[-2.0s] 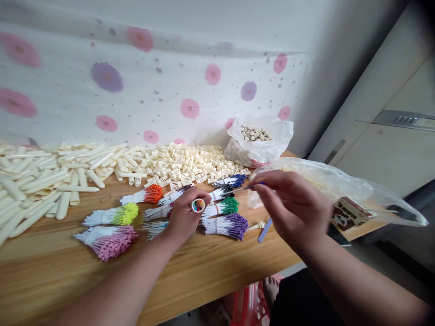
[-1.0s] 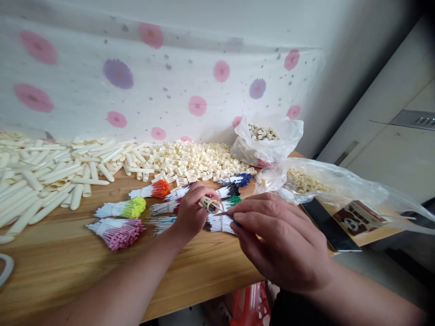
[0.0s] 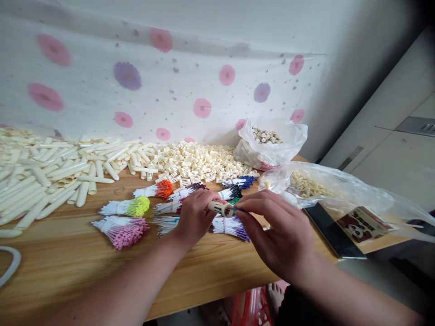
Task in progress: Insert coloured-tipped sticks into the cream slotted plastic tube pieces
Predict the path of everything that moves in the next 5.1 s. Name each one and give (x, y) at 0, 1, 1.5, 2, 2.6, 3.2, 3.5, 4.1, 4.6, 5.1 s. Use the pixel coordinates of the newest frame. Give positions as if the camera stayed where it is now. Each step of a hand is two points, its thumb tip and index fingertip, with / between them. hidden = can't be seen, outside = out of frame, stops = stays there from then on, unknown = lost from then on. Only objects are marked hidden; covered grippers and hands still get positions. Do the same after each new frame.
thin blue pick tool: (283, 232) (283, 232) (275, 234) (285, 228) (301, 220) (270, 208) (270, 209) (284, 209) (281, 215) (282, 210)
left hand: (220, 202)/(221, 204) (223, 207)/(225, 201) (232, 209)/(221, 218) (233, 212)/(224, 219) (234, 211)/(223, 220) (233, 211)/(216, 220) (232, 211)/(223, 218) (229, 207)/(226, 210) (232, 212)/(226, 218) (233, 215)/(224, 221)
right hand: (242, 215)/(238, 215) (255, 201)/(251, 202) (287, 228)/(274, 228) (293, 231)/(285, 232) (260, 221)/(257, 210) (244, 212)/(239, 207) (246, 211)/(239, 207) (254, 211)/(249, 208) (250, 213)/(244, 207) (252, 211)/(247, 211)

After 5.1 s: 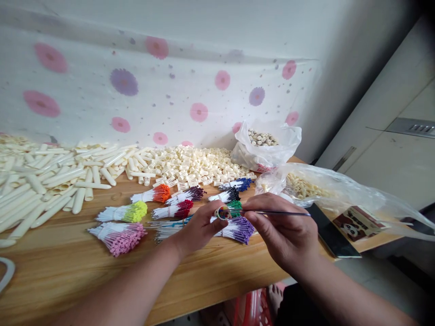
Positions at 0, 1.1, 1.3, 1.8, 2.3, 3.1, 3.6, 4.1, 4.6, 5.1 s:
cream slotted pen tube with coloured sticks: (222, 213) (223, 216) (224, 216) (223, 215) (223, 216) (221, 212) (222, 215) (220, 211) (220, 211) (212, 213)
thin blue pick tool: (273, 213) (277, 215) (276, 216) (274, 215) (276, 217) (278, 219) (276, 221) (280, 222) (288, 223) (288, 223)
right hand: (247, 214)/(241, 215) (250, 217)/(246, 216) (250, 218)/(246, 219) (248, 217)/(245, 216) (250, 217)/(245, 215) (250, 217)/(244, 215) (251, 222)/(245, 222) (279, 220)/(286, 226) (278, 205)/(275, 208) (287, 181)/(289, 181)

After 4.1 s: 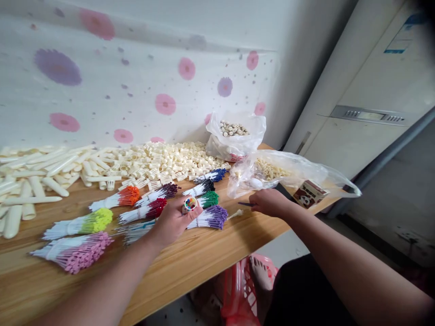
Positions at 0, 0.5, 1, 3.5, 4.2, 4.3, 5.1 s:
cream slotted pen tube with coloured sticks: (190, 205) (189, 205) (182, 208) (183, 207) (182, 200) (172, 201) (173, 202)
thin blue pick tool: (249, 205) (257, 205) stops
small cream plunger cap: hidden hidden hidden hidden (194, 193) (201, 198) (201, 200)
right hand: (249, 203)/(254, 207) (245, 190)/(243, 194) (254, 168)/(257, 168) (256, 165)/(255, 168) (206, 191)/(207, 193) (212, 184)/(212, 185) (211, 198)/(207, 200)

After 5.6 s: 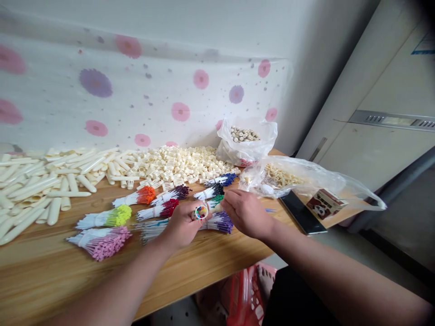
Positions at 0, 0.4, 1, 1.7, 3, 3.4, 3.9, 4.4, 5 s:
small cream plunger cap: (215, 208) (213, 205) (214, 206) (214, 206) (217, 207) (210, 213) (204, 214) (212, 208) (212, 194)
left hand: (210, 212)/(203, 223) (210, 211)/(201, 221) (210, 211)/(202, 221) (210, 211)/(202, 221) (200, 207)/(199, 212) (198, 210)/(198, 217) (202, 210)/(201, 217) (212, 215)/(205, 221) (218, 216)/(210, 220)
right hand: (222, 201)/(228, 211) (219, 201)/(227, 210) (221, 203)/(225, 209) (220, 202)/(223, 207) (226, 210)/(226, 211) (213, 219)/(216, 217) (213, 217)/(212, 218) (215, 205)/(218, 211) (216, 187)/(218, 192)

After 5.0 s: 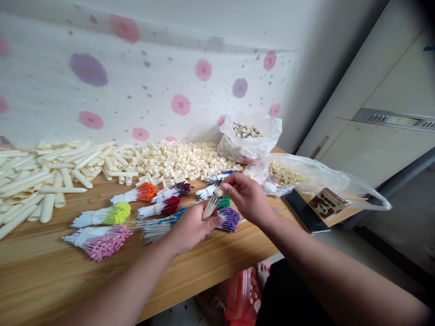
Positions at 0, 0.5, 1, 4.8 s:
left hand: (224, 216)/(214, 219) (226, 214)/(217, 220) (226, 221)/(216, 224) (128, 177)/(128, 173)
right hand: (223, 186)/(224, 191) (220, 204)/(218, 191) (227, 198)/(222, 196) (263, 211)/(259, 206)

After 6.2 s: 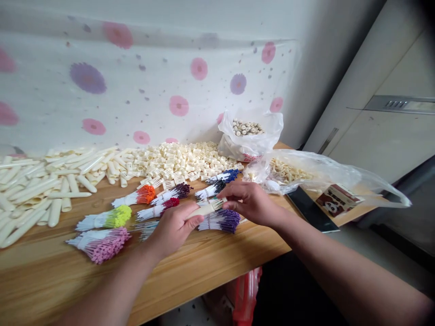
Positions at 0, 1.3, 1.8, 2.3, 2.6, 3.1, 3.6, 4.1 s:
empty cream pen barrel: (199, 212) (217, 235) (215, 233) (219, 238) (220, 232) (215, 226) (217, 227) (224, 244)
short cream slotted sleeve: (217, 204) (234, 227) (232, 227) (236, 233) (237, 227) (230, 217) (231, 219) hidden
left hand: (203, 215)/(196, 224) (221, 237)/(209, 249) (220, 235)/(216, 243) (221, 244)/(233, 226) (224, 238)/(234, 226) (218, 229)/(225, 225) (221, 231)/(227, 226) (227, 249)/(229, 258)
right hand: (221, 205)/(217, 201) (224, 189)/(209, 180) (219, 193)/(210, 183) (220, 196)/(211, 185) (230, 189)/(220, 183) (234, 223)/(228, 214) (229, 222)/(227, 219) (231, 225)/(240, 239)

